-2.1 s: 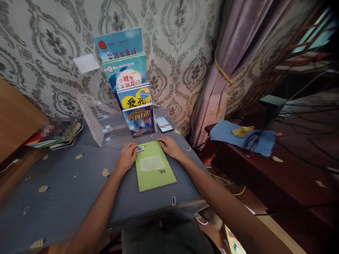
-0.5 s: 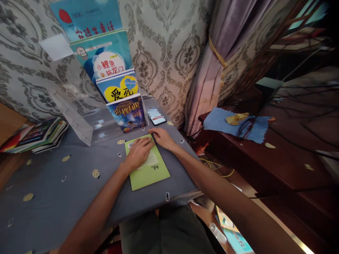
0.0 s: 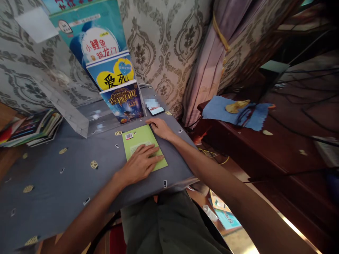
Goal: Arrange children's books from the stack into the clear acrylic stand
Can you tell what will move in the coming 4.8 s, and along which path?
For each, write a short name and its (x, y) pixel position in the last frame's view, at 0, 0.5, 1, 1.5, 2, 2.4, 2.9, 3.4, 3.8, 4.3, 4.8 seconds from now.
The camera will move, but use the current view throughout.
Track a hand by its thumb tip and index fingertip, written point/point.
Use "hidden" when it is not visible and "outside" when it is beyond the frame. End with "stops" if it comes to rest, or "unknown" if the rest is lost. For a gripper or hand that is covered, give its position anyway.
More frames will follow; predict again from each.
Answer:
left hand: (155, 162)/(163, 159) (159, 169)/(164, 160) (158, 164)/(164, 155) (159, 164)/(164, 155) (153, 146)/(157, 139) (153, 144)/(156, 137) (157, 166)/(166, 160) (138, 174)/(146, 168) (129, 176)/(138, 170) (123, 147)/(128, 140) (124, 147)/(128, 138)
right hand: (152, 124)/(144, 122) (152, 125)/(144, 122) (147, 129)/(141, 127) (151, 125)/(144, 122) (151, 124)/(144, 122) (151, 124)/(144, 122) (151, 124)/(144, 122) (151, 124)/(145, 122) (150, 127)/(144, 123) (148, 129)/(143, 125) (145, 134)/(142, 128)

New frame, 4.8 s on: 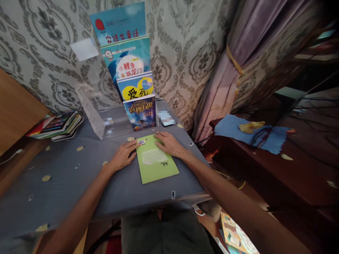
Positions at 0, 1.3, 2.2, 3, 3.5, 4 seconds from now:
light green children's book with a girl on the cover: (156, 158) (163, 194) (149, 145) (152, 153) stops
left hand: (135, 152)/(140, 144) (139, 195)/(142, 173) (137, 150)/(137, 148) (139, 149)/(139, 146) (140, 146)/(139, 139) (139, 145)/(139, 139)
right hand: (156, 143)/(153, 137) (188, 197)/(173, 186) (159, 145)/(158, 141) (161, 151)/(160, 145) (149, 148)/(143, 147) (154, 141)/(147, 136)

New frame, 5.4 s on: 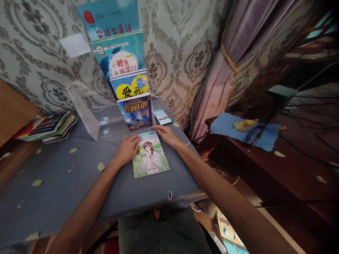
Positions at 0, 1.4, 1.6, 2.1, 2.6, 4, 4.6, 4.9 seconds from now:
left hand: (137, 144)/(142, 138) (157, 160)/(169, 159) (159, 169)/(169, 168) (145, 177)/(157, 175) (133, 182)/(146, 177) (140, 146)/(140, 138) (141, 145)/(139, 138) (140, 145)/(136, 138)
right hand: (156, 130)/(150, 128) (156, 130)/(150, 128) (156, 130)/(150, 128) (157, 130)/(150, 128) (156, 131)/(150, 129) (142, 147)/(141, 138) (145, 144)/(148, 135) (145, 144)/(151, 134)

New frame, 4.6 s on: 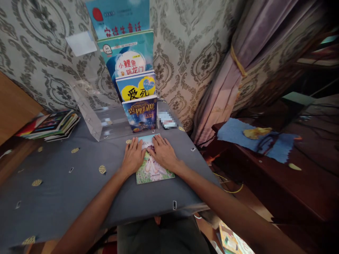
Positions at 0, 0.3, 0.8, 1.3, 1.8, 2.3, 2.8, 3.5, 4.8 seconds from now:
left hand: (144, 149)/(142, 141) (143, 149)/(140, 141) (142, 155)/(143, 148) (143, 159)/(144, 151) (143, 161)/(146, 153) (144, 165)/(148, 156) (144, 163)/(145, 153) (144, 151)/(143, 142) (166, 176)/(171, 166)
right hand: (148, 148)/(152, 139) (149, 148)/(154, 137) (153, 151)/(153, 142) (155, 158)/(155, 148) (158, 160)/(155, 151) (160, 164)/(155, 156) (160, 162)/(156, 154) (155, 140)/(151, 134) (159, 138)/(151, 135)

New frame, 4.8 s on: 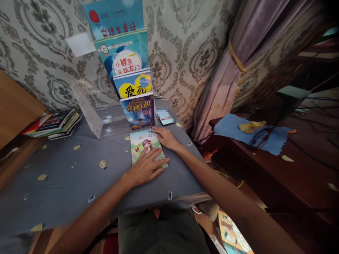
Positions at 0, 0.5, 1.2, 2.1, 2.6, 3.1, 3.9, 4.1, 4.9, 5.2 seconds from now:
left hand: (163, 169)/(168, 160) (163, 169)/(169, 162) (163, 169)/(169, 163) (161, 162)/(167, 156) (161, 162)/(167, 156) (162, 162)/(165, 154) stops
right hand: (157, 134)/(150, 131) (159, 141)/(153, 138) (160, 142)/(154, 140) (161, 142)/(154, 140) (160, 142)/(154, 140) (153, 139)/(147, 138) (147, 134)/(143, 131) (148, 134)/(143, 131) (148, 134)/(144, 131) (147, 135)/(143, 133)

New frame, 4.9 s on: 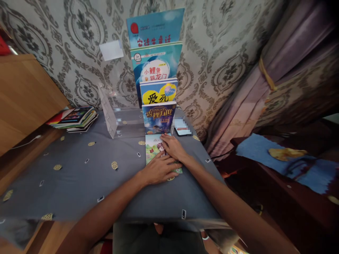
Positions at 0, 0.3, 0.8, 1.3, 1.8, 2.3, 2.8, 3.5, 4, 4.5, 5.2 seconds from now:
left hand: (179, 175)/(182, 167) (179, 175)/(182, 167) (179, 175)/(182, 166) (149, 144)/(148, 138) (149, 144)/(148, 136) (149, 144)/(148, 137) (150, 144)/(151, 138) (153, 145)/(156, 141) (162, 145)/(164, 140) (167, 144)/(171, 140) (168, 146)/(172, 142)
right hand: (163, 142)/(158, 138) (161, 143)/(157, 140) (167, 141)/(163, 137) (167, 140)/(162, 137) (166, 141)/(163, 136) (168, 141)/(167, 136) (173, 140)/(168, 137) (173, 140)/(168, 136) (174, 140)/(168, 136) (177, 140)/(169, 133) (177, 140)/(168, 133)

